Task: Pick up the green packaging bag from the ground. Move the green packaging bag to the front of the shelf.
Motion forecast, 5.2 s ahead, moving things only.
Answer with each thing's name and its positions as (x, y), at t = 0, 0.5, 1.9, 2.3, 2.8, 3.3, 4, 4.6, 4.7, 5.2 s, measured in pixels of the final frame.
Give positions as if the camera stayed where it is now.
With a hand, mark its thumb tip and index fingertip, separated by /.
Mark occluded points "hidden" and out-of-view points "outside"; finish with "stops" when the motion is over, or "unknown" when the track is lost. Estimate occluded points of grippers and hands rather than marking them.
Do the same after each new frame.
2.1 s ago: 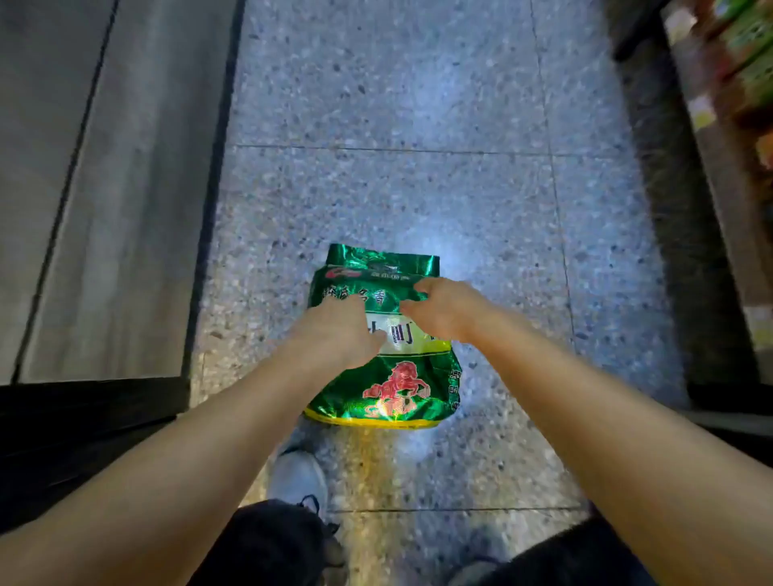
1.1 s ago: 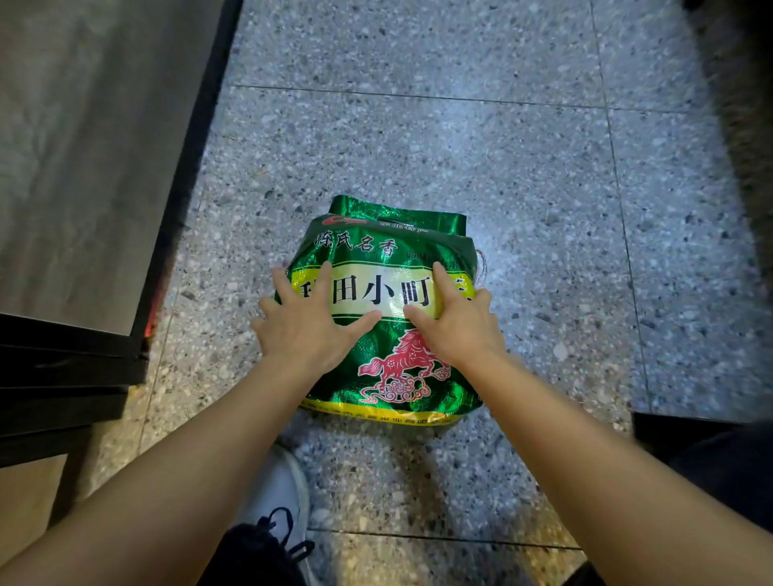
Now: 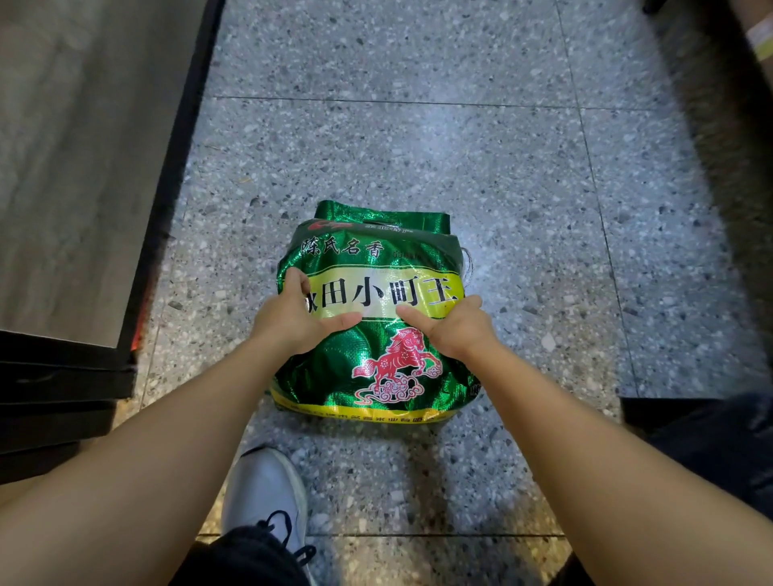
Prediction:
green rice bag with red horse: (376, 318) (377, 328) (411, 249) (404, 30) hidden hidden hidden hidden hidden hidden
left hand: (361, 314)/(310, 295) (360, 317)/(310, 332) (273, 158)/(239, 203) unknown
right hand: (400, 304)/(470, 301) (403, 311)/(444, 328) (566, 139)/(533, 204) unknown

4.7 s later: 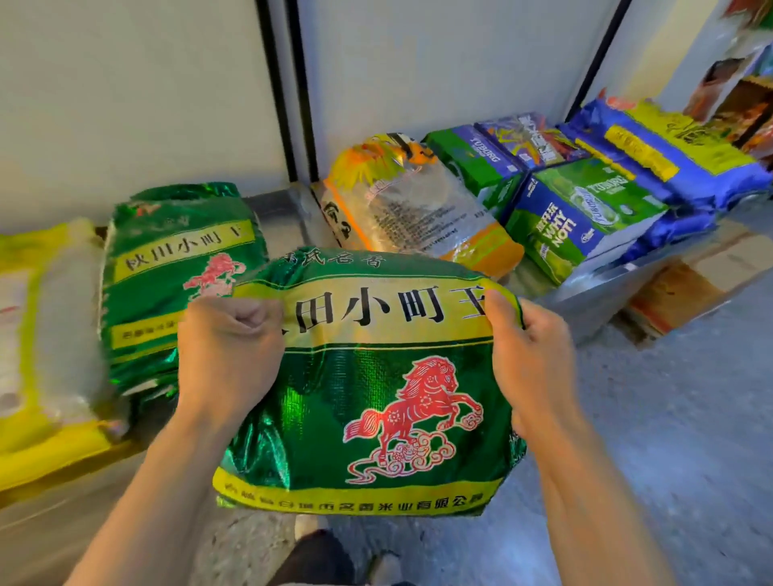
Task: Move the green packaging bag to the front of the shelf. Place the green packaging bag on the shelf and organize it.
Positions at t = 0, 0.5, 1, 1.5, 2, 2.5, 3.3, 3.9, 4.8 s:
green rice bag with red horse: (378, 377) (179, 368) (57, 324) (98, 257) (122, 235) (130, 220) (145, 238) (158, 253) (160, 237)
left hand: (272, 293)/(237, 340) (50, 322)/outside outside outside (51, 217)/(8, 223) (70, 215)/(33, 222) (62, 191)/(41, 193) (106, 190)/(91, 209) (117, 189)/(85, 172)
right hand: (490, 287)/(476, 335) (297, 256)/(313, 297) (182, 229)/(193, 261) (183, 184)/(197, 220) (197, 177)/(210, 208) (195, 174)/(199, 192) (195, 177)/(226, 197) (184, 186)/(199, 200) (200, 190)/(223, 164)

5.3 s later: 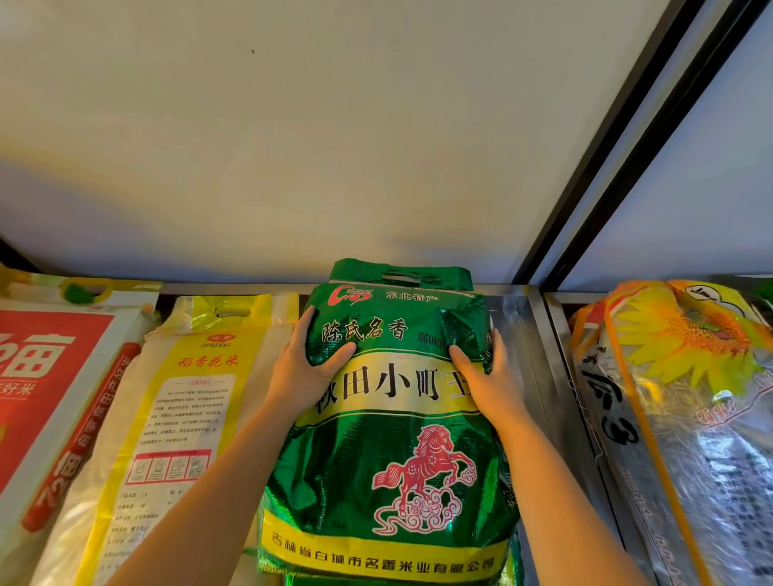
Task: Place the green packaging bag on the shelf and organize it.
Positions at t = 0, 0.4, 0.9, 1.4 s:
green rice bag with red horse: (394, 419) (390, 420) (394, 432) (398, 445)
left hand: (357, 343)/(314, 306) (342, 399)/(304, 373) (310, 453)/(292, 426) (310, 493)/(285, 497)
right hand: (454, 350)/(483, 325) (451, 393)/(469, 386) (464, 484)/(471, 460) (469, 512)/(472, 492)

